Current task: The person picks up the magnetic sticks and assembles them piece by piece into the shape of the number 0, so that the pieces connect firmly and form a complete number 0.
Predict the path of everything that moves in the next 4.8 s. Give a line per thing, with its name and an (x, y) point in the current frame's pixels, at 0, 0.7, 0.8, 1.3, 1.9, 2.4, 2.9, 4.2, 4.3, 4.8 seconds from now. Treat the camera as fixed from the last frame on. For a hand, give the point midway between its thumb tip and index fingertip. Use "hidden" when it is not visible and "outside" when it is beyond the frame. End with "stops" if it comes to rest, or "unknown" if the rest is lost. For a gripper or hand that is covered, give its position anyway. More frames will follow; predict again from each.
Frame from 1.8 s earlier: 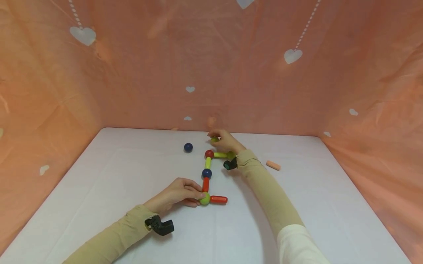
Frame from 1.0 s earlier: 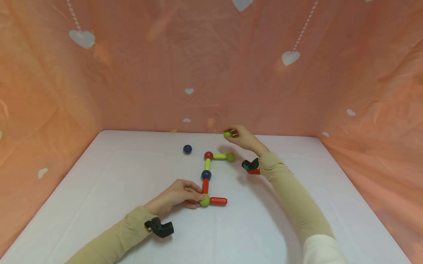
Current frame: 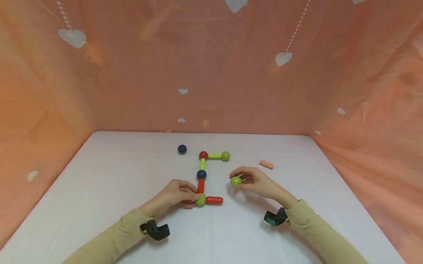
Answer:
green magnetic ball: (235, 181) (233, 186) (231, 185) (228, 188) stops
red magnetic stick: (249, 169) (249, 169) (249, 169) (249, 169) (249, 169) (249, 169) (240, 166) (227, 176) stops
left hand: (197, 195) (201, 186) (201, 185) (199, 185) (199, 185) (199, 185) (199, 185) (199, 185) (199, 185) (181, 155)
right hand: (231, 183) (228, 187) (227, 186) (226, 185) (243, 169) (244, 170) (235, 164) (226, 174) stops

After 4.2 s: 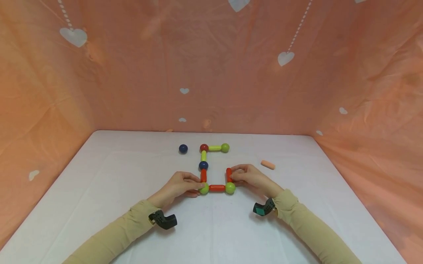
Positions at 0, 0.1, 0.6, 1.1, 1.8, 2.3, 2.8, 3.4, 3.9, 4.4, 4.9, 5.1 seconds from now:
dark blue magnetic ball: (183, 148) (183, 148) (183, 148) (183, 148) (184, 148) (197, 146) (217, 156) (225, 160) (228, 164) stops
left hand: (200, 184) (200, 185) (183, 155) (180, 146) (184, 149) (196, 146) (217, 155) (224, 159) (226, 163) (216, 155) (200, 163) (201, 165)

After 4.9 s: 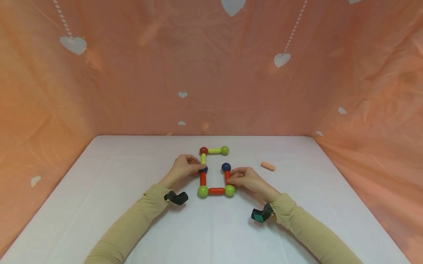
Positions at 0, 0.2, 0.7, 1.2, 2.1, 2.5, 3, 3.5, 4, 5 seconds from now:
peach magnetic stick: (268, 166) (268, 166) (268, 166) (268, 166) (268, 166) (267, 166) (264, 162) (245, 150) (228, 152) (225, 158)
right hand: (226, 178) (225, 179) (225, 178) (243, 158) (264, 160) (263, 164) (259, 160) (243, 148) (226, 150) (224, 155)

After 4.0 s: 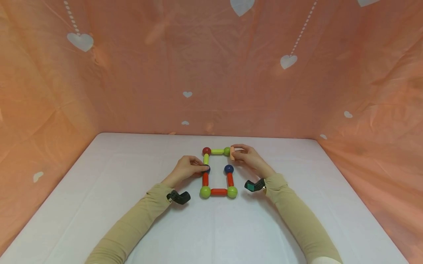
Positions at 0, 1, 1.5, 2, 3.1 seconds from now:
right hand: (230, 150) (227, 156) (227, 159) (226, 159) (226, 162)

